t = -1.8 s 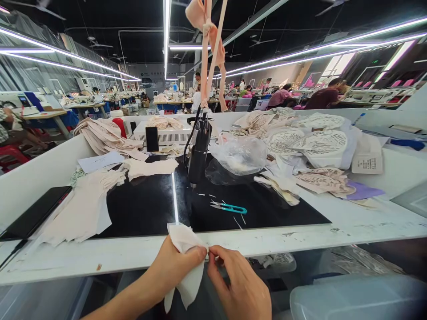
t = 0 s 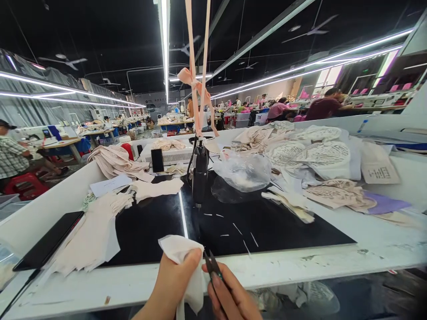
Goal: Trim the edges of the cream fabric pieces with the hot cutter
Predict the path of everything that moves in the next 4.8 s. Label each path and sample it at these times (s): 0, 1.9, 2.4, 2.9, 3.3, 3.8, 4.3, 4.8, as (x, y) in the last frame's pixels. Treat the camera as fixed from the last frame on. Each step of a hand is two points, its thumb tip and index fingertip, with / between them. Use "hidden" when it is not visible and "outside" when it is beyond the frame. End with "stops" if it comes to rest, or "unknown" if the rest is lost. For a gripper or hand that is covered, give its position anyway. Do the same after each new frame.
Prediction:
cream fabric piece: (187, 267) (189, 270) (189, 267) (191, 271) (192, 275) (191, 282) stops
teal thread snips: hidden hidden hidden (219, 291) (220, 291) (226, 277) (224, 274) (221, 276)
left hand: (205, 245)/(197, 253) (211, 253)/(204, 262) (209, 258)/(203, 274) (213, 258)/(205, 278) (215, 259)/(206, 277) (208, 262)/(201, 267) (209, 264)/(200, 269) (210, 267)/(201, 272)

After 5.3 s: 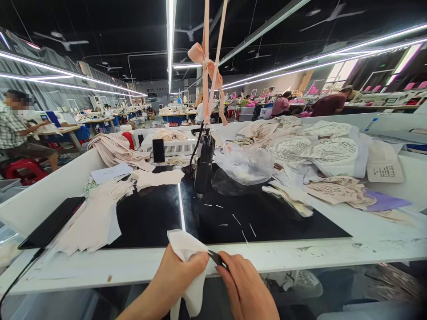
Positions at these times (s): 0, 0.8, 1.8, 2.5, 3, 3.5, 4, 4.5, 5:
teal thread snips: (220, 261) (222, 264) (233, 262) (221, 267) (221, 267) (220, 269) (221, 272) (241, 277) (237, 274)
left hand: (210, 254)/(201, 259) (209, 257)/(200, 259) (211, 255)/(203, 258) (208, 260)/(202, 263) (210, 261)/(203, 264) (210, 258)/(204, 261) (211, 260)/(206, 264) (211, 255)/(203, 260) (215, 261)/(209, 261)
right hand: (220, 269)/(213, 255) (220, 270)/(212, 257) (233, 267)/(219, 254) (221, 273)/(213, 260) (222, 273)/(214, 262) (222, 273)/(211, 260) (221, 272)/(209, 266) (241, 262)/(223, 260) unknown

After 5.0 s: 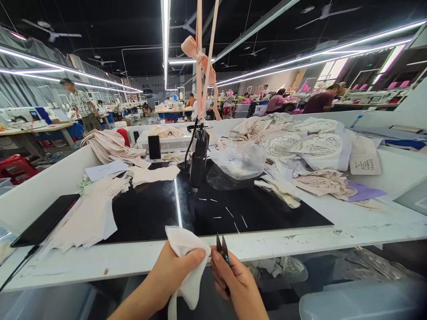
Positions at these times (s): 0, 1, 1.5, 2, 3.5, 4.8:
cream fabric piece: (189, 265) (189, 263) (189, 262) (181, 253) (142, 225) (150, 213)
teal thread snips: (228, 259) (221, 254) (223, 254) hidden (214, 191) (214, 191)
left hand: (208, 250)/(203, 251) (207, 250)/(202, 252) (204, 248)/(198, 251) (201, 243)/(194, 244) (151, 199)/(145, 212) (143, 216)/(142, 222)

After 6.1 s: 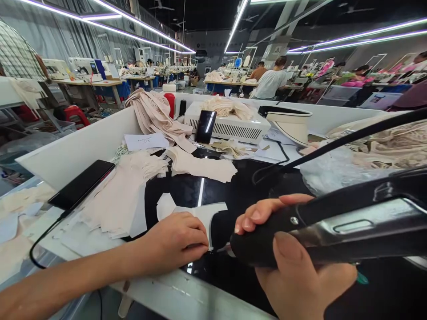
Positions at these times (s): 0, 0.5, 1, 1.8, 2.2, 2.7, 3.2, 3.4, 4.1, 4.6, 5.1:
cream fabric piece: (195, 218) (196, 217) (196, 214) (194, 216) (194, 216) (191, 218) (194, 217) (194, 216) (195, 219) (193, 248) (189, 242)
black hot cutter: (337, 227) (326, 227) (327, 226) (315, 230) (310, 230) (308, 230) (315, 230) (315, 229) (319, 236) (373, 198) (318, 187)
left hand: (206, 247)/(208, 253) (209, 247)/(211, 254) (212, 243)/(207, 244) (201, 245)/(210, 254) (201, 244)/(209, 254) (200, 248)/(207, 257) (203, 248)/(211, 256) (203, 248)/(211, 256) (199, 248)/(208, 258) (200, 247)/(219, 254) (217, 234)/(225, 233)
right hand: (270, 219)/(281, 201) (265, 219)/(274, 202) (264, 221)/(272, 202) (259, 217)/(272, 201) (258, 218)/(271, 197) (257, 218)/(270, 198) (258, 219)/(272, 199) (257, 217)/(272, 198) (258, 226)/(271, 207) (303, 187)/(317, 181) (272, 180)/(290, 176)

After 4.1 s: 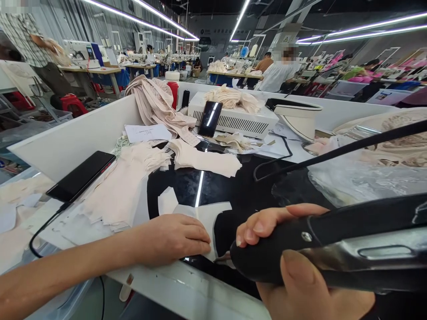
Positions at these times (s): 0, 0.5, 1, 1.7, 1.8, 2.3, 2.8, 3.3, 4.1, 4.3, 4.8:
cream fabric piece: (197, 217) (195, 247) (190, 239) (191, 241) (191, 241) (191, 241) (191, 242) stops
black hot cutter: (340, 247) (419, 208) (343, 190) (352, 194) (352, 195) (380, 196) (351, 194) (365, 207) (368, 201) (365, 201) (375, 207)
left hand: (201, 246)/(210, 256) (202, 245)/(221, 253) (218, 231)/(227, 231) (215, 230)/(229, 234) (214, 230)/(229, 235) (213, 230)/(228, 235) (214, 231)/(230, 237) (217, 232)/(231, 238) (221, 234)/(230, 241) (220, 234)/(231, 237) (212, 230)/(218, 236)
right hand: (276, 236)/(287, 213) (325, 192)/(338, 185) (285, 181)/(304, 177) (285, 187)/(308, 179) (285, 187)/(307, 179) (305, 185)/(318, 177) (288, 186)/(309, 181) (292, 196)/(311, 188) (300, 191)/(316, 184) (288, 193)/(312, 186) (292, 198)/(316, 190)

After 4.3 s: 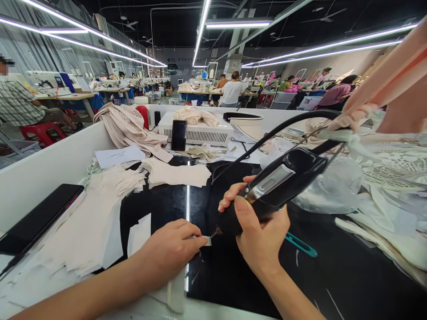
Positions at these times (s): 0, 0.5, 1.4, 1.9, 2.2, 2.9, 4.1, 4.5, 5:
cream fabric piece: (171, 261) (171, 263) (172, 268) (173, 268) (172, 268) (171, 268) (175, 256) (173, 252) (166, 245)
black hot cutter: (274, 188) (279, 192) (268, 189) (277, 188) (272, 190) (279, 195) (306, 227) (304, 227) (302, 227)
left hand: (197, 243)/(207, 244) (190, 241)/(197, 245) (190, 249)/(199, 249) (188, 249)/(198, 250) (189, 249)/(197, 250) (190, 250)/(197, 251) (167, 258)/(182, 262) (169, 256)/(179, 263) (201, 301)/(196, 255)
right hand: (229, 192)/(246, 183) (232, 195)/(249, 185) (225, 193)/(238, 183) (232, 192)/(244, 183) (232, 192)/(244, 183) (231, 198)/(242, 188) (241, 226)/(259, 214) (235, 225)/(256, 211) (235, 228)/(253, 214)

